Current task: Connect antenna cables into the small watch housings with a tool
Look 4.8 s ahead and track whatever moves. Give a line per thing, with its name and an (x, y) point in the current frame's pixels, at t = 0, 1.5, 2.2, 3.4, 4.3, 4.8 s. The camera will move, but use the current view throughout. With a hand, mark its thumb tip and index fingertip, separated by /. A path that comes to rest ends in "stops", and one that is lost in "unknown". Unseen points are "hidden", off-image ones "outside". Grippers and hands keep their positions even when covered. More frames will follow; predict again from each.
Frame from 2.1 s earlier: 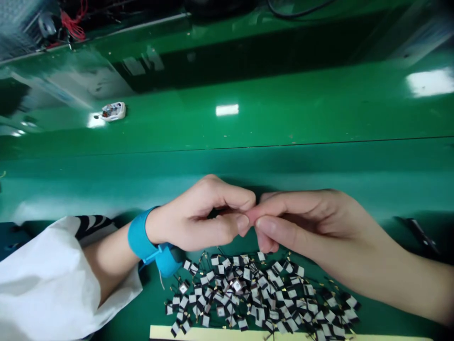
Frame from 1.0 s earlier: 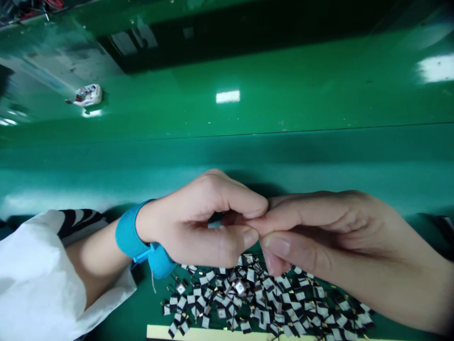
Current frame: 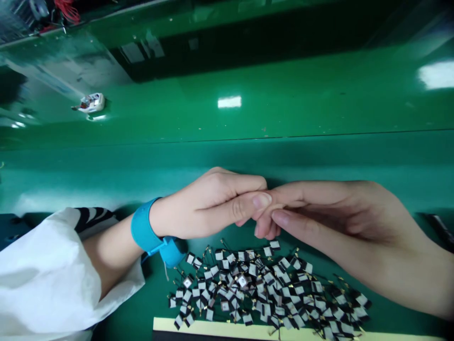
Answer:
left hand: (273, 204)/(257, 232) (290, 204)/(262, 232) (273, 195)/(282, 227) (266, 186)/(263, 206) unknown
right hand: (273, 218)/(251, 220) (279, 217)/(259, 232) (300, 217)/(260, 205) (308, 209)/(261, 195) unknown

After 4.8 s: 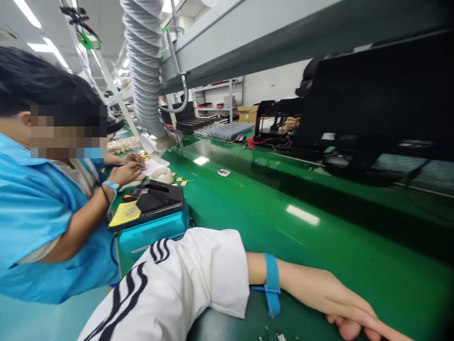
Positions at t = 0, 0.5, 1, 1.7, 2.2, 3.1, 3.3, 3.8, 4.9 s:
left hand: (369, 339)/outside (380, 334)/(364, 339) outside outside outside outside outside outside outside

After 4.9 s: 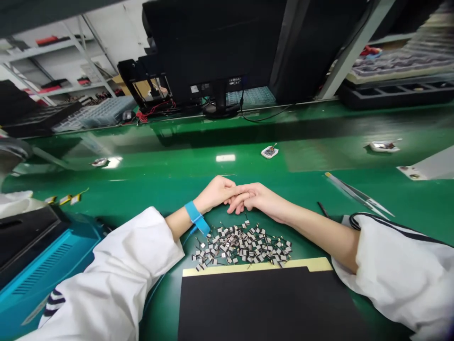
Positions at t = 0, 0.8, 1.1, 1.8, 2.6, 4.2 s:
left hand: (250, 188)/(235, 201) (244, 194)/(247, 206) (241, 192)/(242, 203) (250, 191)/(241, 205) (244, 191)/(244, 204) (236, 176)/(237, 181)
right hand: (249, 207)/(230, 207) (254, 203)/(237, 200) (255, 206)/(228, 199) (252, 210)/(231, 208) (253, 208)/(230, 205) (248, 197)/(226, 183)

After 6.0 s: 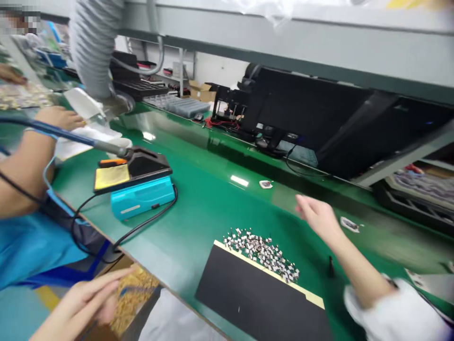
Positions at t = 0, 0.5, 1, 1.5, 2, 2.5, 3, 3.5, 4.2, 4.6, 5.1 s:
white watch housing with circuit board: (265, 185) (266, 182) (248, 198) (248, 198) (247, 199) (237, 203) stops
black stick tool: (331, 266) (331, 266) (331, 266) (331, 266) (331, 266) (280, 212) (250, 202) stops
right hand: (295, 197)/(294, 205) (263, 186)/(260, 179) (259, 204)/(258, 192) (341, 264)/(334, 256) (349, 275)/(321, 260) (278, 215)/(273, 212) (242, 208)/(239, 194) (242, 210)/(239, 201) stops

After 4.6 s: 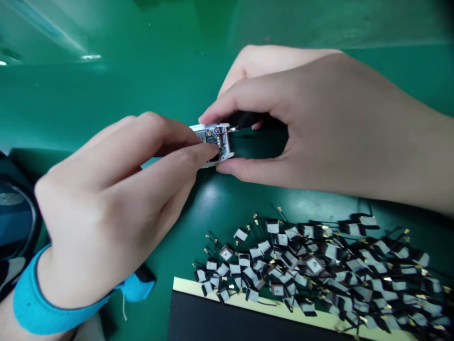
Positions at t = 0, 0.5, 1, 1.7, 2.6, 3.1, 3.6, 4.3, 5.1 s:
white watch housing with circuit board: (211, 144) (212, 144) (211, 144) (216, 146) (228, 141) (220, 143) (214, 144) (199, 147) (197, 149)
left hand: (208, 163)/(212, 151) (200, 168)/(213, 160) (206, 162)/(212, 157) (198, 161)/(211, 161) (187, 153)/(194, 170) unknown
right hand: (220, 156)/(208, 128) (224, 158)/(211, 129) (231, 116)/(215, 96) unknown

